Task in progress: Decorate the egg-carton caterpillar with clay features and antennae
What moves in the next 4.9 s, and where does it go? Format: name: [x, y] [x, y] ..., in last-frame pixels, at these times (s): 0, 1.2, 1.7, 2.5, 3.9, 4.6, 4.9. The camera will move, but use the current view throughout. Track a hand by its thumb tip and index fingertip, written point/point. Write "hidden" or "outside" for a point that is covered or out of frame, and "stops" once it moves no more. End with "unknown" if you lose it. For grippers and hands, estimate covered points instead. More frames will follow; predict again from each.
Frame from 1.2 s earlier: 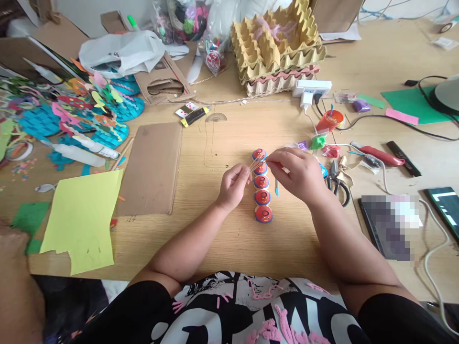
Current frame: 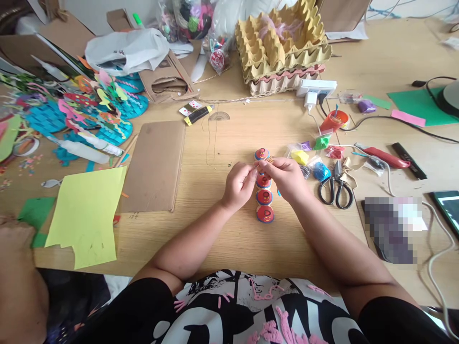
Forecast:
red and blue egg-carton caterpillar: [264, 184] [264, 184] [264, 184] [264, 184] [261, 174] [261, 169] [261, 169]
bunch of wooden toothpicks: [261, 163] [265, 165] [268, 163] [266, 159] [274, 175] [277, 176] [281, 177]
blue plastic clay tool: [279, 193] [279, 193] [279, 193] [279, 193] [279, 193] [279, 193] [290, 191]
left hand: [256, 170]/[258, 178] [263, 174]/[262, 179] [253, 165]/[258, 175] [260, 171]/[261, 177] [247, 165]/[249, 168] stops
right hand: [257, 161]/[263, 175] [257, 167]/[264, 175] [264, 159]/[269, 172] [256, 163]/[261, 175] [270, 178]/[274, 181] [276, 177]/[282, 182] [284, 180]/[289, 184]

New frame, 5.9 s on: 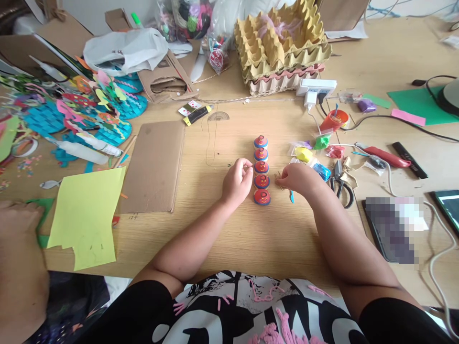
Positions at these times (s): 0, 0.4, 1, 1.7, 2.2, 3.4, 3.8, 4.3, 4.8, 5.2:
clear bag of purple clay: [305, 145] [305, 145] [305, 145] [303, 146] [301, 146] [288, 181] [284, 191] [282, 187] [280, 188] [285, 186]
left hand: [249, 169]/[251, 167] [249, 169]/[251, 167] [249, 169]/[249, 166] [249, 168]/[249, 166] [250, 169]/[249, 166] [258, 171]/[259, 168] [275, 190]/[272, 187] [270, 182]/[267, 185] [273, 188]/[271, 189] [272, 183]/[269, 185]
right hand: [279, 182]/[283, 184] [279, 181]/[284, 184] [310, 155]/[313, 146] [303, 149]/[303, 145] [303, 145]/[303, 148] [291, 164]/[293, 170] [289, 181]/[287, 183] [282, 185]/[281, 180] [281, 185]/[280, 191] [280, 186]/[279, 191]

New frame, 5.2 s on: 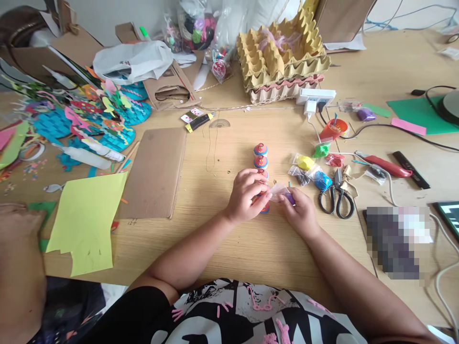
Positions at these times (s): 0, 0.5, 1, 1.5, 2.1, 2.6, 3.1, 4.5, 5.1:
left hand: [271, 192]/[267, 193] [271, 195]/[270, 198] [268, 192]/[266, 198] [271, 193]/[268, 197] [275, 198]/[269, 200] [274, 203]/[267, 202] [276, 205]/[272, 203] [272, 203]/[273, 203] [275, 205]/[273, 206]
right hand: [278, 195]/[278, 199] [281, 193]/[284, 203] [281, 193]/[281, 191] [281, 194]/[277, 194] [270, 204]/[278, 203] [272, 205]/[273, 205] [276, 205]/[275, 209] [278, 203]/[278, 206] [272, 205]/[278, 207]

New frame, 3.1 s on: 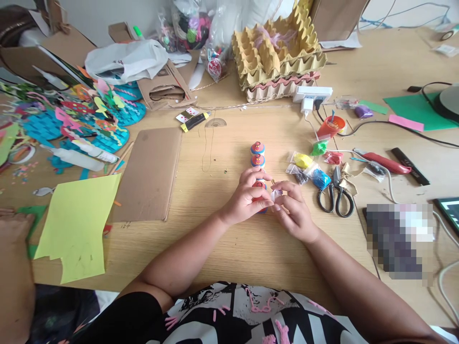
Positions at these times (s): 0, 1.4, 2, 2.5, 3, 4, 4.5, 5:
left hand: [273, 204]/[269, 203] [269, 202]/[271, 202] [272, 205]/[271, 206] [275, 209]/[270, 203] [269, 205]/[268, 206] [261, 186]/[259, 194] [272, 196]/[263, 182] [270, 194]/[265, 187]
right hand: [274, 205]/[272, 208] [276, 202]/[276, 206] [269, 204]/[276, 206] [277, 202]/[276, 206] [275, 204]/[276, 210] [287, 190]/[283, 192] [292, 187]/[289, 188] [284, 192]/[282, 186]

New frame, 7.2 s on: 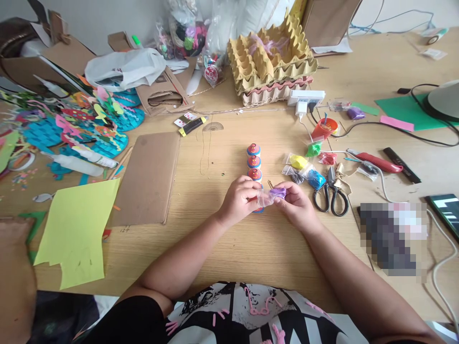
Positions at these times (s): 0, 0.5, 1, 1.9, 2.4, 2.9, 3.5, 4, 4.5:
clear bag of purple clay: [273, 195] [273, 196] [273, 196] [274, 193] [273, 195] [274, 194] [273, 197] [276, 193] [295, 183]
left hand: [270, 202]/[269, 198] [273, 202]/[268, 200] [270, 198]/[267, 197] [266, 195]/[264, 198] [267, 195]/[264, 194] [267, 195]/[262, 199] [270, 197]/[266, 195] [266, 193]/[263, 194] [252, 179]/[253, 181]
right hand: [273, 198]/[276, 190] [272, 199]/[272, 190] [274, 198]/[273, 190] [272, 196]/[273, 187] [273, 198]/[276, 191] [274, 196]/[278, 188] [273, 197]/[278, 193] [276, 195]/[279, 188] [297, 183]/[292, 179]

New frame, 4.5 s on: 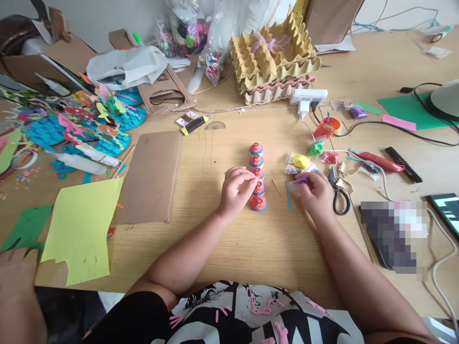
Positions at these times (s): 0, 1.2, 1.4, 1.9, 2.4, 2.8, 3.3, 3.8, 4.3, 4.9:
clear bag of purple clay: [299, 183] [290, 180] stops
single wooden toothpick: hidden hidden [278, 185] [279, 190] [272, 197] stops
small bit of purple clay: [257, 179] [256, 179] [258, 179] [263, 187] [270, 194] stops
left hand: [255, 178]/[256, 180] [255, 178]/[256, 180] [255, 178]/[256, 180] [263, 185]/[262, 185] [268, 195]/[272, 193] [271, 198]/[273, 193] [270, 196]/[274, 194] [267, 194]/[271, 192] [273, 199]/[273, 196] [270, 195]/[270, 195]
right hand: [300, 183]/[295, 178] [282, 188]/[284, 193] [282, 188]/[284, 193] [286, 184]/[288, 189] [269, 199]/[270, 198] [273, 196]/[273, 198] [271, 199]/[272, 200] [281, 189]/[284, 204] [274, 194]/[274, 205] [271, 196]/[271, 199]

